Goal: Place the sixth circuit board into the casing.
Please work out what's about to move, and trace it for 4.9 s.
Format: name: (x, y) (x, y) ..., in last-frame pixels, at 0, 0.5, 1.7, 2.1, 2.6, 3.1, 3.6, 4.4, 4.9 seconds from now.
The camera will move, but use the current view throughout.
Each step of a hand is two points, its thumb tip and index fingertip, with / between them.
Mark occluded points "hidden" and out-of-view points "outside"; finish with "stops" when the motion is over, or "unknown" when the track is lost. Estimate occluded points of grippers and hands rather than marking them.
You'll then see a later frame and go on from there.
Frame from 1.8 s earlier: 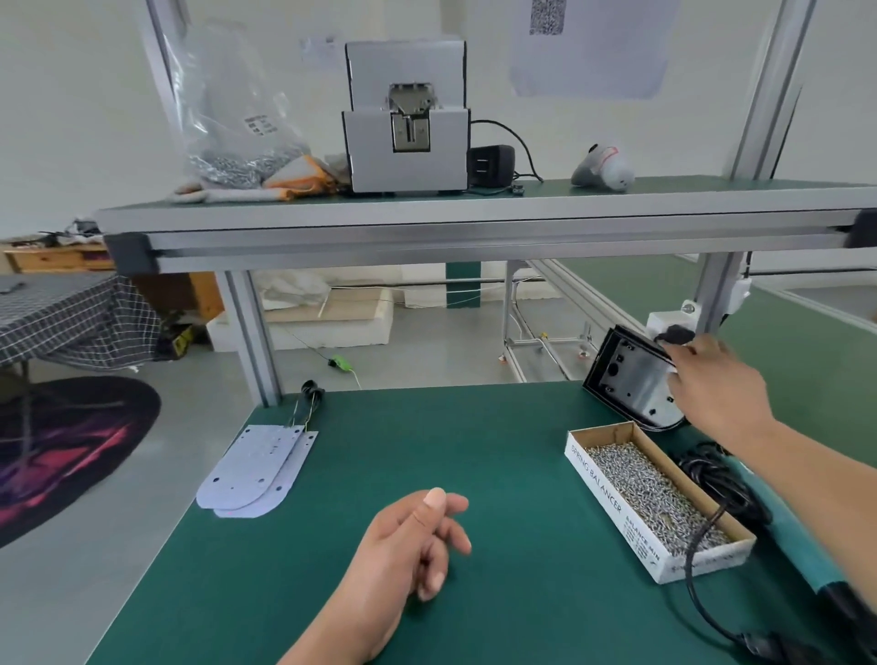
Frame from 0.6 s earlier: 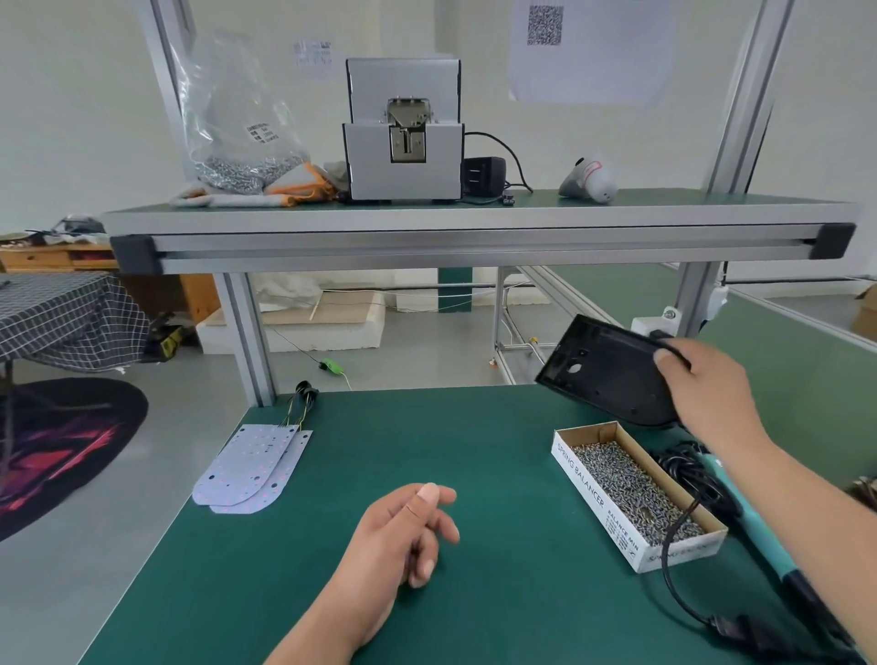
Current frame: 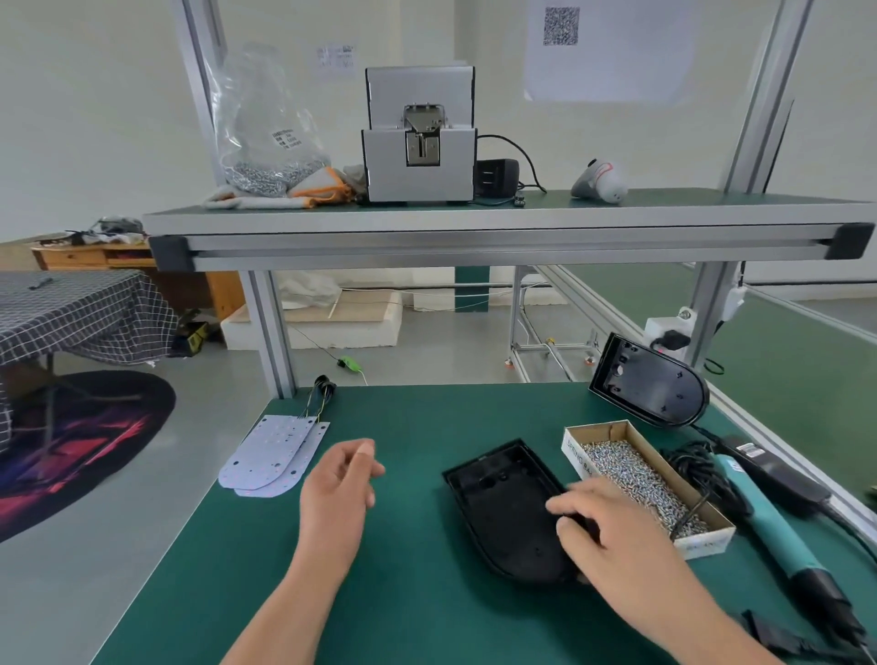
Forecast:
black plastic casing: (515, 511) (500, 553) stops
white LED circuit board with cable: (267, 451) (267, 451) (358, 408) (426, 496) (490, 478) (526, 481) (392, 404) (393, 438) (399, 440)
left hand: (367, 445)/(377, 452) (252, 464)/(224, 484) (323, 443)/(336, 402) (376, 490)/(397, 460) (449, 482)/(458, 472) (476, 484)/(480, 479) (383, 443)/(396, 446) (378, 464)/(392, 467) (379, 461)/(388, 462)
right hand: (557, 519)/(543, 517) (538, 571)/(536, 554) (543, 540)/(537, 486) (546, 477)/(563, 413) (550, 474)/(537, 480) (565, 474)/(550, 447) (515, 425)/(495, 403) (537, 408)/(514, 411) (513, 390)/(519, 393)

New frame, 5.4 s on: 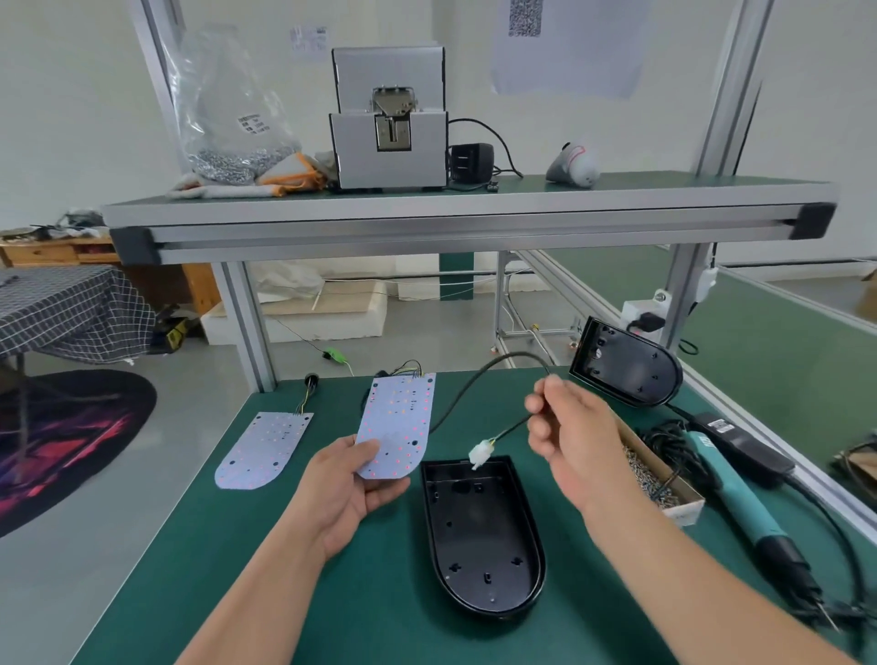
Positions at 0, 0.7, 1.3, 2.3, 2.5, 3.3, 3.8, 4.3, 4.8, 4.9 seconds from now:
black plastic casing: (482, 533) (482, 533) (504, 542) (501, 540) (500, 539) (507, 493) (518, 482) (517, 486) (523, 470) (520, 471)
white LED circuit board with cable: (396, 425) (424, 419) (455, 419) (462, 411) (467, 416) (486, 414) (502, 409) (498, 411) (514, 401) (511, 401)
left hand: (378, 448)/(386, 446) (408, 442)/(417, 437) (439, 449)/(463, 441) (454, 447)/(465, 422) (450, 444)/(465, 436) (415, 426)/(424, 448) (391, 422)/(382, 458) (461, 492)/(453, 488) (402, 439)/(393, 457) (400, 433)/(394, 455)
right hand: (545, 381)/(536, 393) (499, 444)/(504, 438) (485, 459)/(488, 463) (496, 445)/(480, 448) (496, 451)/(481, 457) (511, 446)/(496, 456) (521, 444)/(502, 457) (520, 444)/(503, 456) (530, 435)/(511, 447) (526, 436)/(504, 447)

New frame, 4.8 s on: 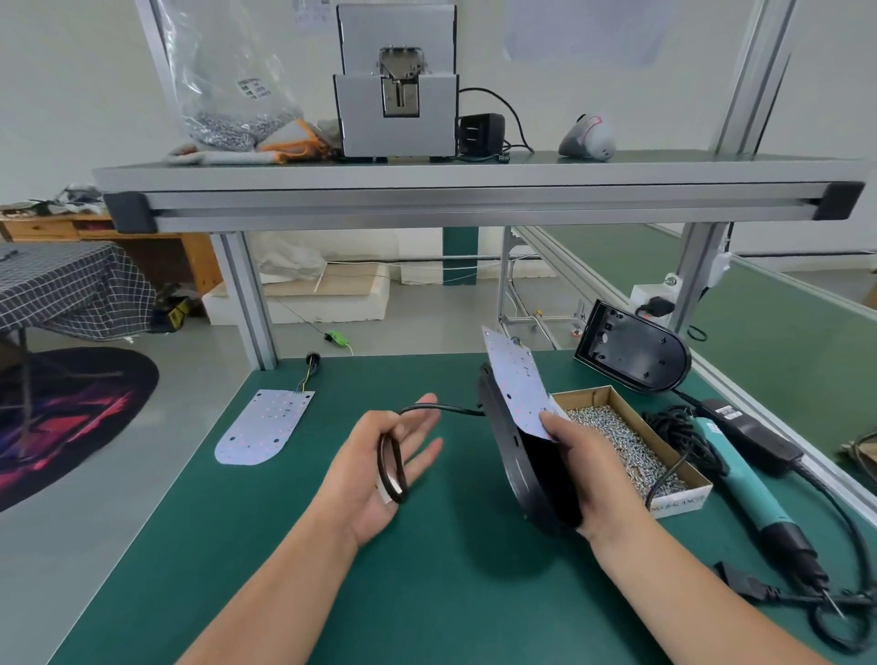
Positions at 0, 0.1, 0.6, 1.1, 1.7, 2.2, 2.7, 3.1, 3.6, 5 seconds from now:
black plastic casing: (528, 452) (524, 453) (504, 479) (495, 482) (454, 456) (434, 435) (436, 428) (423, 434) (411, 440) (429, 447)
white LED circuit board with cable: (519, 383) (516, 383) (491, 404) (486, 405) (508, 401) (513, 436) (509, 435) (513, 448) (519, 467) (519, 467)
left hand: (405, 418)/(395, 436) (402, 412)/(396, 434) (458, 463)/(432, 462) (440, 460)/(466, 451) (416, 435)/(436, 416) (384, 425)/(404, 419) (384, 420)/(403, 419) (376, 417)/(393, 414) (376, 422)/(396, 406) (388, 412)/(397, 402)
right hand: (535, 418)/(515, 430) (531, 419)/(508, 429) (526, 423)/(504, 430) (524, 423)/(495, 427) (542, 417)/(509, 406) (538, 425)/(530, 413) (517, 400)/(515, 375) (415, 387)/(420, 363) (384, 400)/(386, 384) (402, 403)/(407, 407)

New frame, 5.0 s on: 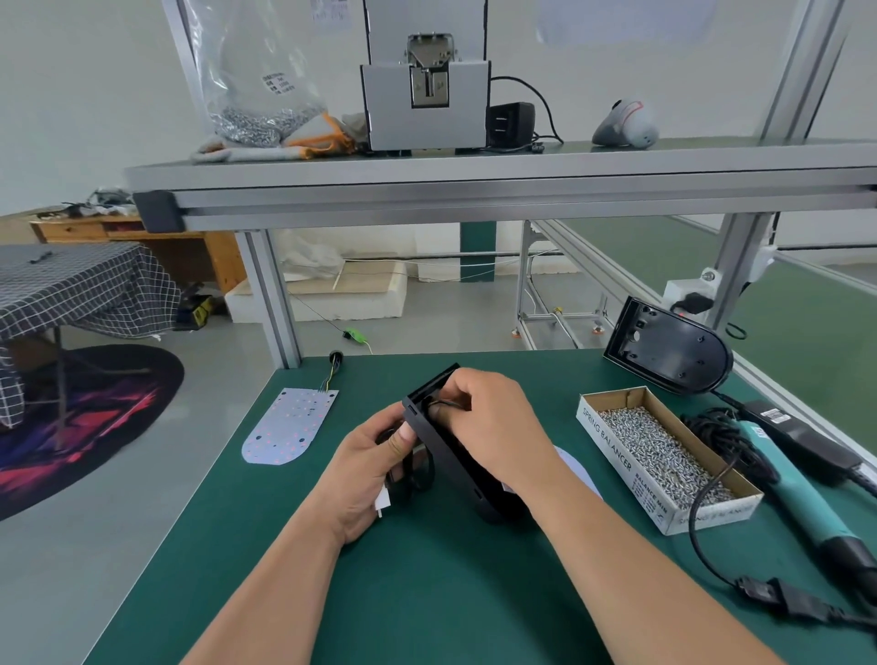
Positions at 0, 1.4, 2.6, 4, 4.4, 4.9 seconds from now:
left hand: (417, 413)/(425, 402) (419, 436)/(425, 423) (430, 425)/(434, 421) (441, 414)/(446, 401) (442, 418)/(452, 412) (424, 417)/(437, 424)
right hand: (431, 403)/(436, 407) (439, 414)/(439, 423) (447, 406)/(466, 425) (441, 413)/(430, 419) (432, 399)/(431, 438) (451, 405)/(488, 414)

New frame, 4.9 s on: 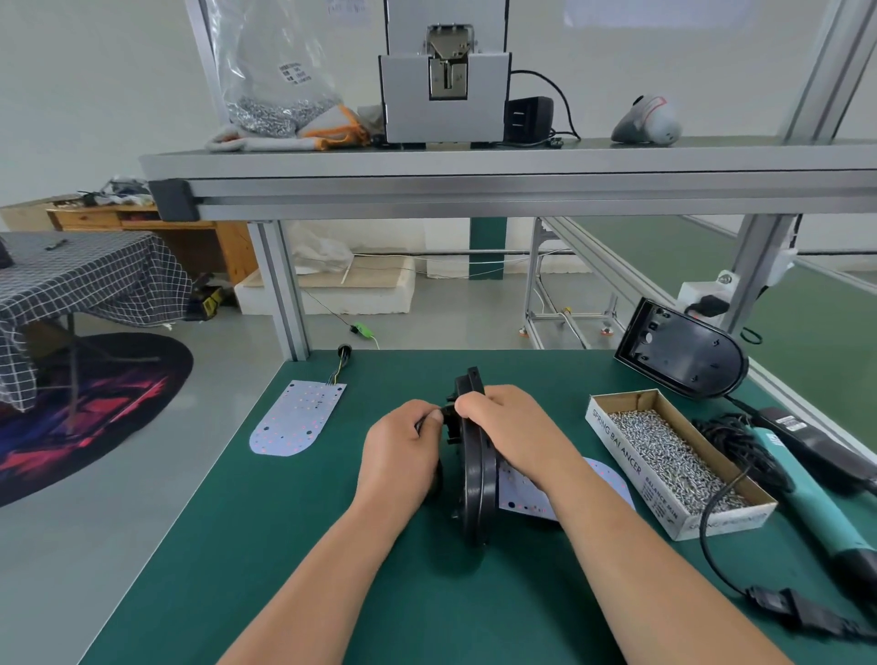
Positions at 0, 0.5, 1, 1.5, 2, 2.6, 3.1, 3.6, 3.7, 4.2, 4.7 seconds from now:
black plastic casing: (476, 459) (475, 458) (485, 449) (478, 449) (459, 449) (497, 439) (533, 455) (534, 454) (533, 454) (542, 461) (534, 475)
white LED circuit board with cable: (562, 490) (562, 490) (562, 490) (562, 490) (550, 484) (576, 459) (572, 466) (589, 470) (590, 477) (592, 460) (585, 482)
left hand: (432, 413)/(445, 420) (427, 415)/(442, 415) (415, 406)/(424, 401) (429, 439)/(470, 420) (434, 423)/(451, 417) (447, 434)/(458, 444) (484, 455)/(512, 425) (491, 465)/(519, 447) (491, 464)/(515, 448) (496, 468)/(522, 447) (509, 446)/(497, 433)
right hand: (460, 401)/(497, 412) (460, 403)/(497, 413) (476, 392)/(509, 404) (484, 389)/(504, 411) (474, 383)/(505, 422) (567, 433)/(562, 435) (556, 449)/(569, 387) (556, 439)/(563, 372) (554, 445)/(553, 376) (557, 426)/(569, 373) (546, 439)/(557, 401)

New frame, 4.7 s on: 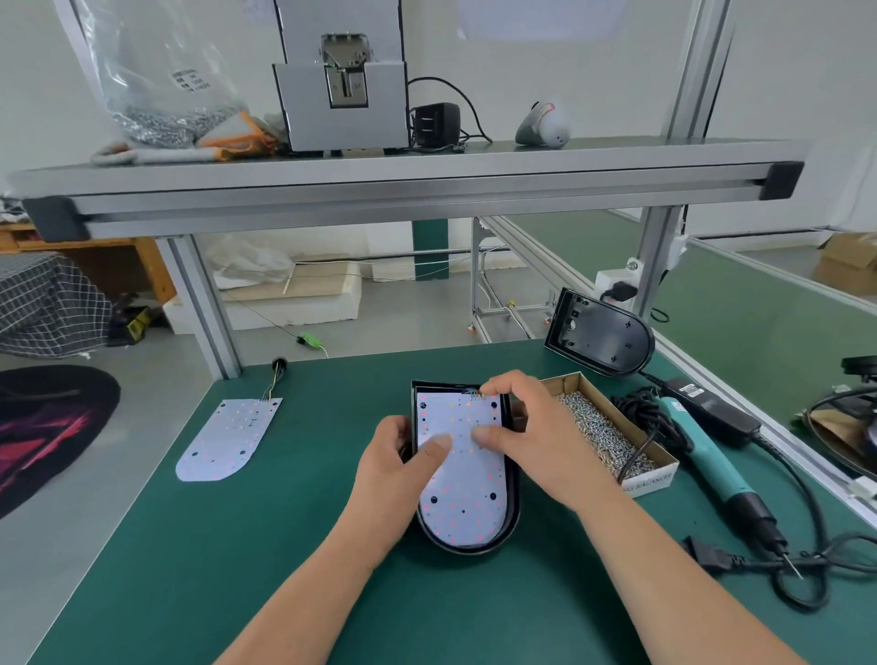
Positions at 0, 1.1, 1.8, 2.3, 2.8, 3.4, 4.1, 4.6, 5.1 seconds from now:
black plastic casing: (466, 466) (467, 477) (466, 478) (456, 471) (479, 458) (502, 431) (475, 464) (477, 486) (471, 516)
white LED circuit board with cable: (462, 468) (467, 478) (466, 479) (455, 472) (474, 462) (499, 434) (474, 468) (478, 490) (471, 520)
left hand: (440, 442)/(430, 430) (450, 441)/(452, 427) (454, 438)/(456, 429) (438, 437)/(438, 429) (401, 419)/(417, 420) (425, 462)/(408, 455) (391, 440)/(398, 434) (384, 450)/(387, 463) (381, 437)/(387, 458)
right hand: (476, 431)/(483, 394) (471, 423)/(473, 431) (495, 425)/(484, 430) (473, 432)/(472, 400) (490, 430)/(484, 403) (508, 414)/(504, 400) (485, 434)/(485, 406) (486, 458)/(478, 431) (474, 480)/(472, 450)

